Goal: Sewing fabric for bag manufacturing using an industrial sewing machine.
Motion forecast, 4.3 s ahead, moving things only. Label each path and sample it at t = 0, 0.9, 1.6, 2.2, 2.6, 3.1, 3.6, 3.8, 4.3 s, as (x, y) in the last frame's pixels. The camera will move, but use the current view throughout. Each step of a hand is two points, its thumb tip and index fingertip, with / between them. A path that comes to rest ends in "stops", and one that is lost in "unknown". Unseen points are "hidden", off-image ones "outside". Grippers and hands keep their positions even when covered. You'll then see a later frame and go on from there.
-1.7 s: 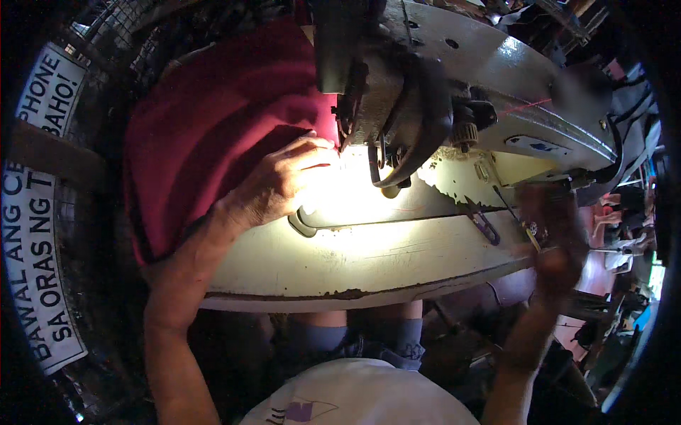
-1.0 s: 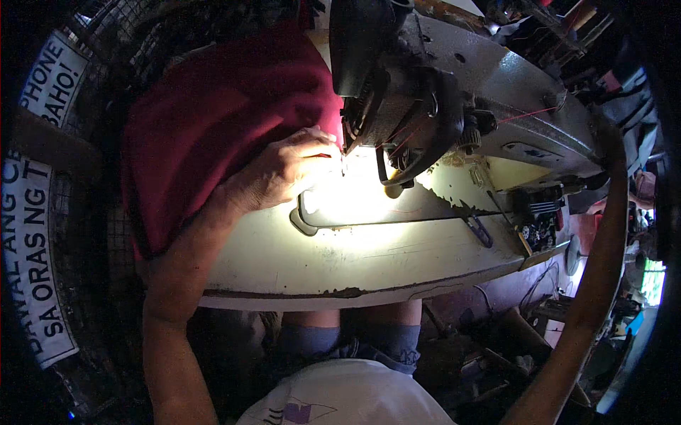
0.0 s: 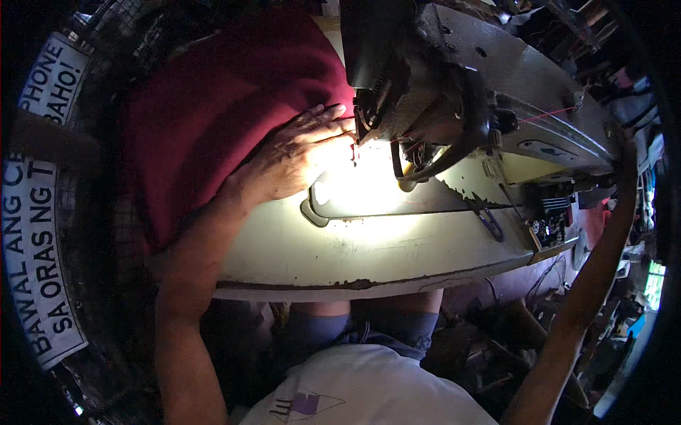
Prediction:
maroon fabric bag panel: (229, 117) (223, 111) (179, 211) (238, 251) (238, 255) (243, 257) (262, 256) (261, 255) (262, 232)
left hand: (335, 166)/(349, 152) (147, 164)/(135, 159) (105, 264)/(86, 246) (249, 349)/(242, 328) (325, 266)/(337, 254) (330, 202)/(341, 184) (347, 219)/(352, 179) (349, 224)/(352, 179) (343, 203)/(352, 158)
right hand: (621, 149)/(624, 138) (496, 208)/(500, 200) (329, 295)/(321, 270) (333, 299)/(334, 284) (343, 316)/(334, 302) (335, 297)/(326, 274) (360, 331)/(351, 305) (356, 339)/(339, 305) (352, 316)/(332, 286)

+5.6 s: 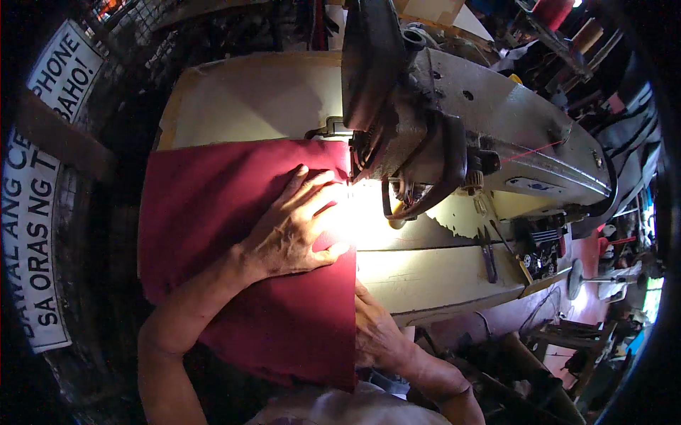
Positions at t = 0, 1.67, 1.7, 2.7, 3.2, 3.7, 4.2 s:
maroon fabric bag panel: (250, 250) (252, 225) (253, 223) (249, 225) (248, 224) (250, 206) (258, 208)
left hand: (342, 245)/(348, 204) (330, 235)/(333, 219) (329, 231)/(333, 216) (334, 258)/(338, 230) (327, 253)/(344, 231) (327, 232)/(340, 216) (315, 286)/(327, 254)
right hand: (329, 346)/(307, 304) (331, 326)/(312, 284) (331, 323)/(312, 281) (331, 325)/(320, 297) (332, 324)/(317, 298) (332, 306)/(322, 277) (344, 321)/(335, 292)

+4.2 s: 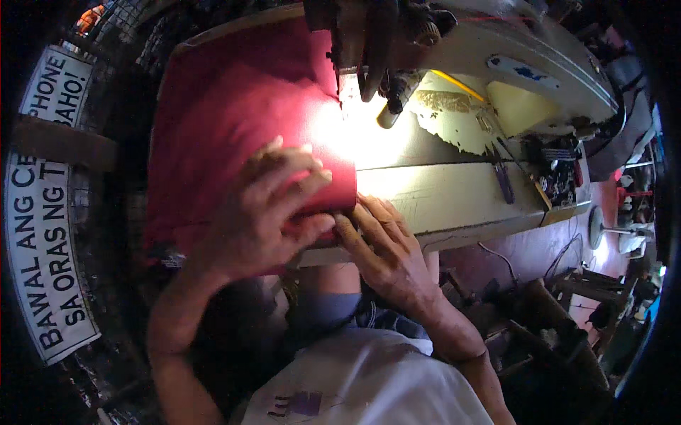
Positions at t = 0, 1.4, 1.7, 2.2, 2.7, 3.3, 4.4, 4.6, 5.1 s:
maroon fabric bag panel: (253, 140) (233, 153) (229, 155) (238, 155) (245, 153) (247, 151) (260, 166) (253, 162) (243, 145)
left hand: (318, 209)/(325, 172) (273, 230)/(273, 211) (269, 206)/(270, 191) (303, 212)/(317, 192) (313, 207)/(315, 193) (319, 230)/(341, 213) (324, 239)/(342, 222) (322, 238)/(338, 219) (333, 202)/(337, 171)
right hand: (355, 250)/(342, 217) (319, 209)/(319, 189) (319, 202)/(311, 201) (330, 194)/(322, 212) (375, 255)/(377, 246) (360, 256)/(352, 229) (379, 267)/(373, 247) (371, 261)/(359, 229) (370, 249)/(361, 229)

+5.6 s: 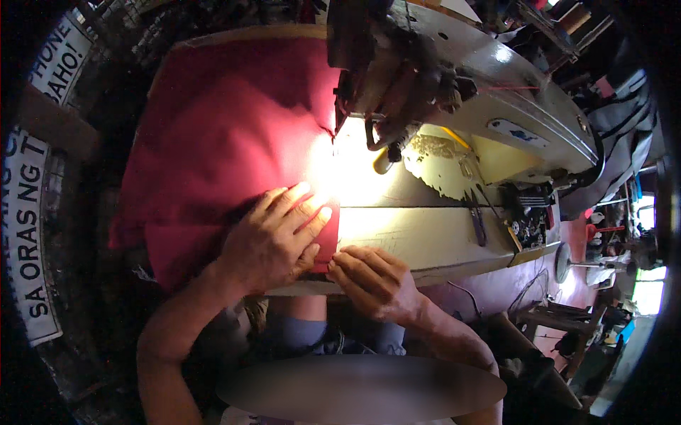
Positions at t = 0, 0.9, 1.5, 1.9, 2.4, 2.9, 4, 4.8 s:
maroon fabric bag panel: (234, 159) (238, 112) (245, 113) (244, 114) (239, 116) (241, 119) (239, 120) (241, 106)
left hand: (314, 244)/(326, 210) (328, 196)/(331, 160) (315, 209)/(329, 193) (314, 209)/(330, 193) (321, 208)/(331, 192) (325, 201)/(331, 187) (324, 207)/(335, 188) (317, 191)/(329, 175)
right hand: (349, 287)/(337, 267) (355, 222)/(345, 205) (355, 203)/(354, 185) (394, 182)/(385, 169) (357, 207)/(347, 193) (347, 193)/(347, 182) (362, 208)/(350, 193) (352, 193)/(349, 183)

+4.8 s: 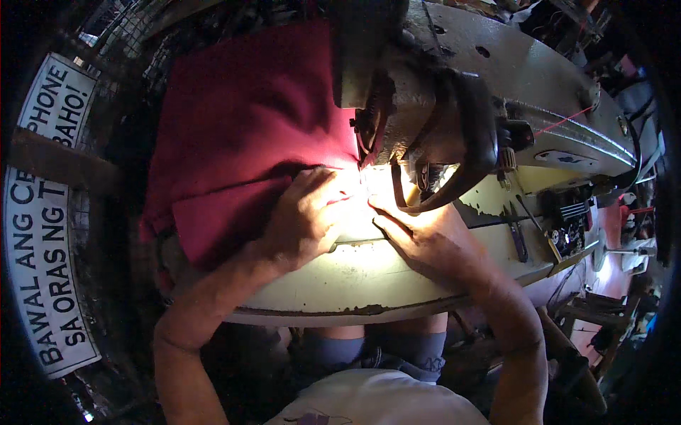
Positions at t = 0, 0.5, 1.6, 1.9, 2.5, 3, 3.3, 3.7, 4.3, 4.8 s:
left hand: (347, 221)/(358, 203) (349, 210)/(360, 202) (357, 194)/(355, 186) (355, 195)/(353, 185) (359, 206)/(364, 193) (355, 195)/(356, 190) (358, 200)/(358, 191) (359, 190)/(356, 186) (351, 185)/(352, 181) (349, 179)/(347, 179)
right hand: (384, 220)/(380, 208) (383, 216)/(385, 214) (390, 217)/(380, 201) (384, 220)/(374, 197) (391, 221)/(380, 202) (391, 217)/(392, 212) (389, 216)/(378, 196) (395, 213)/(388, 201) (553, 225)/(569, 208) (552, 224)/(568, 207)

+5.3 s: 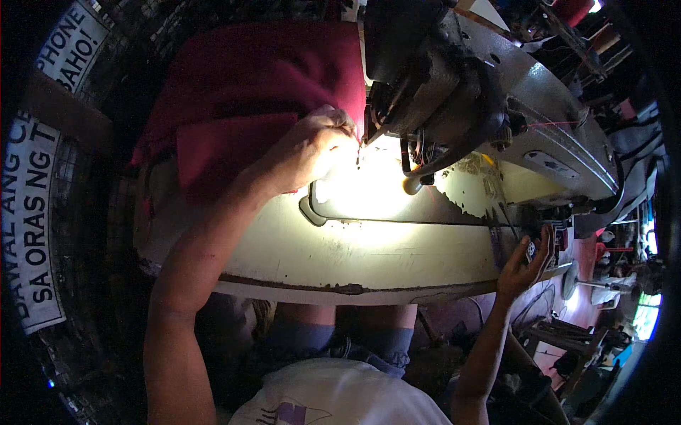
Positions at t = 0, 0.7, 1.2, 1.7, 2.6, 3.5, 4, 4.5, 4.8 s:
maroon fabric bag panel: (255, 104) (253, 109) (257, 109) (254, 105) (235, 130) (198, 194) (200, 190) (203, 192) (206, 197)
thread snips: (496, 241) (496, 241) (496, 241) (496, 241) (496, 241) (497, 242) (365, 234) (317, 208) (322, 208)
left hand: (349, 157)/(351, 153) (347, 149)/(349, 143) (349, 169)/(353, 164) (353, 176)/(357, 169) (338, 171)/(358, 141) (334, 214)/(313, 194) (343, 191)/(329, 185) (353, 185)/(329, 174) (357, 183)/(341, 174)
right hand: (530, 239)/(548, 226) (530, 238)/(538, 225) (529, 237)/(537, 224) (624, 193)/(640, 178) (628, 168)/(638, 157) (498, 248)/(506, 231) (393, 259)/(388, 235) (351, 223)/(348, 206) (362, 219)/(359, 212)

